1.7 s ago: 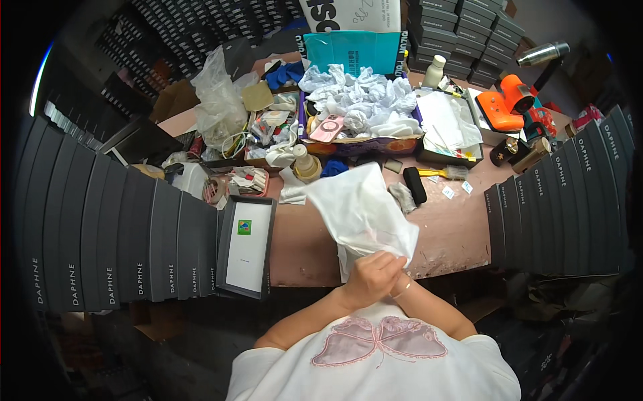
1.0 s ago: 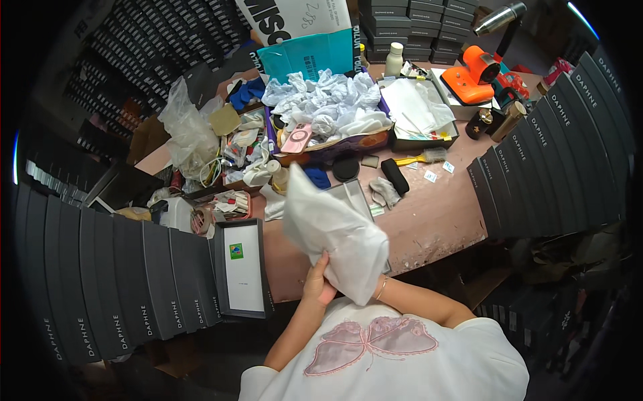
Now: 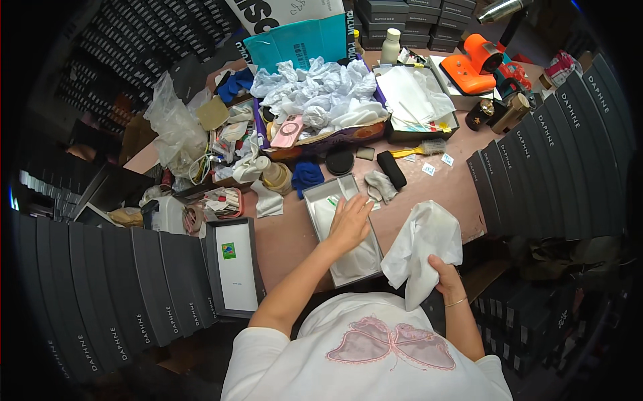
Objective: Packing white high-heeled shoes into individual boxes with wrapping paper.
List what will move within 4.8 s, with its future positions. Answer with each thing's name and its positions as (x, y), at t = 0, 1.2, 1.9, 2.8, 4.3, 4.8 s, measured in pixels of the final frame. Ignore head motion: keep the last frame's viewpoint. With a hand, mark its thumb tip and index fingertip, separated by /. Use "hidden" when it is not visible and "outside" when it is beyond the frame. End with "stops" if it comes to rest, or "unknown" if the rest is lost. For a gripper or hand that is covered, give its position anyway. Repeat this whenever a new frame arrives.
white wrapping bag with shoe inside: (424, 249) (337, 235) (341, 243) hidden hidden hidden
grey shoebox base: (344, 233) (344, 233) (344, 233) (347, 266) hidden hidden
grey DAPHNE shoebox lid: (234, 267) (234, 267) hidden (332, 237) hidden hidden
left hand: (371, 222)/(374, 205) (323, 243)/(323, 234) (252, 281)/(242, 269) (312, 249)/(318, 251) (488, 241)/(515, 204) (291, 341)/(281, 329)
right hand: (428, 257)/(423, 242) (348, 240)/(346, 222) (329, 250)/(338, 223) (349, 248)/(359, 234) (621, 247)/(627, 234) (278, 297)/(284, 276)

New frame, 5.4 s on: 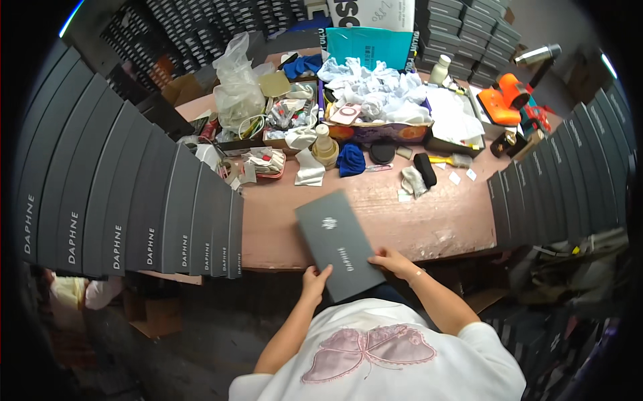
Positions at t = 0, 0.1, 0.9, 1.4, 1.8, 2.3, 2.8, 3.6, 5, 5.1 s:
grey DAPHNE shoebox lid: (339, 246) (365, 241) (379, 224) (372, 227) (365, 218) (348, 206) (282, 210) (280, 221) stops
grey shoebox base: (340, 251) (366, 245) (378, 226) (371, 229) (363, 221) (374, 217) (375, 231) (365, 192) stops
small white cloth: (309, 168) (309, 168) (309, 168) (305, 142) (301, 115) stops
white wrapping bag: hidden hidden hidden hidden hidden (395, 249) (395, 249) (361, 220) (346, 207) (356, 193)
left hand: (329, 265)/(326, 265) (347, 256)/(346, 257) (324, 203)/(316, 195) (291, 154)/(291, 149) (340, 178)/(342, 165) (353, 212)/(346, 186) (268, 215)/(260, 200) (355, 258)/(361, 242) (330, 248)/(337, 239) (313, 235)/(333, 226)
right hand: (366, 259)/(371, 258) (388, 256)/(392, 260) (407, 241)/(400, 238) (392, 247)/(391, 245) (382, 239)/(385, 241) (329, 248)/(344, 234) (356, 273)/(363, 256) (370, 226)/(376, 210) (358, 253)/(357, 247) (382, 214)/(375, 208)

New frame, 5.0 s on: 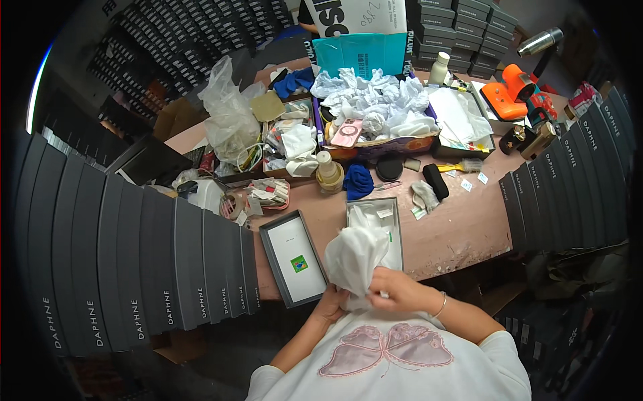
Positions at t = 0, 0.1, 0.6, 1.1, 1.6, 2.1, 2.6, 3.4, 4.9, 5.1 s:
white wrapping bag: (357, 256) (366, 245) (347, 268) (338, 261) (349, 251) (339, 246) (357, 250) (314, 218) stops
white high-heeled shoe: hidden hidden hidden hidden hidden hidden hidden (422, 237) (346, 265) (345, 268)
left hand: (345, 282)/(351, 267) (327, 274)/(346, 257) (327, 249)/(355, 246) (331, 243)/(339, 236) (316, 236)/(340, 231) (312, 243)/(328, 233) (329, 245)/(337, 236) (328, 245)/(322, 239) (325, 258)/(342, 252) (321, 239)/(342, 241)
right hand: (373, 290)/(372, 284) (395, 248)/(387, 242) (375, 245)/(378, 238) (377, 272)/(381, 252) (403, 267)/(400, 262) (378, 273)/(383, 270) (367, 285)/(358, 273) (443, 268)/(440, 249) (324, 258)/(331, 255) (324, 255)/(337, 257)

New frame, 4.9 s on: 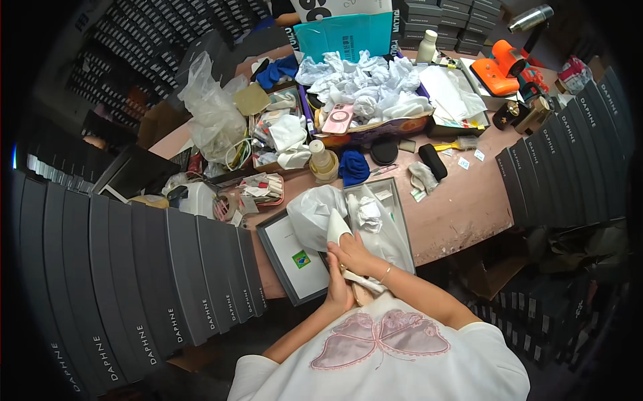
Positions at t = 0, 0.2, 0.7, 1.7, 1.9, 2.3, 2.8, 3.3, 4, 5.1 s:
white high-heeled shoe: (351, 257) (349, 260) (351, 263) (349, 260) (352, 260) (351, 262) (352, 257) (334, 248) (337, 262) (351, 247)
crumpled white paper wad: (369, 214) (369, 214) (369, 214) (369, 214) (369, 214) (369, 214) (369, 214) (369, 214) (364, 205) (348, 233)
left hand: (328, 253)/(345, 243) (321, 233)/(343, 232) (329, 227)/(339, 224) (329, 223)/(331, 216) (330, 219)/(333, 208) (329, 222)/(335, 215) (328, 216)/(344, 211) (316, 217)/(326, 211) (338, 266)/(329, 246) (352, 262)/(346, 241)
right hand: (328, 253)/(333, 248) (327, 250)/(340, 250) (352, 268)/(343, 267) (330, 232)/(332, 235) (328, 245)/(335, 217) (338, 248)/(336, 243) (343, 277)/(346, 245) (307, 259)/(325, 237) (368, 218)/(366, 202) (355, 234)/(350, 210)

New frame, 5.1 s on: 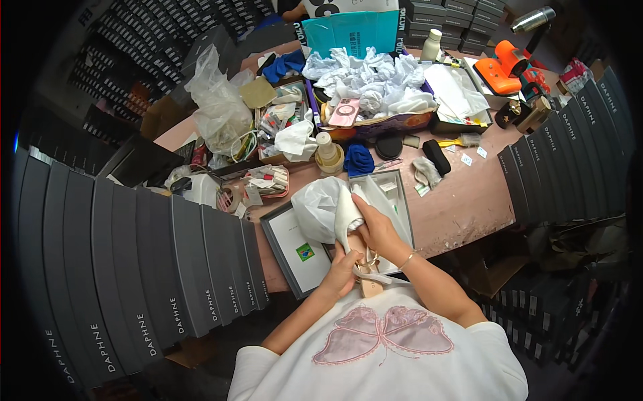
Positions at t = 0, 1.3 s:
white high-heeled shoe: (357, 239) (335, 241)
left hand: (358, 254)/(352, 233) (331, 234)/(359, 227)
right hand: (361, 226)/(357, 202) (361, 284)/(359, 280)

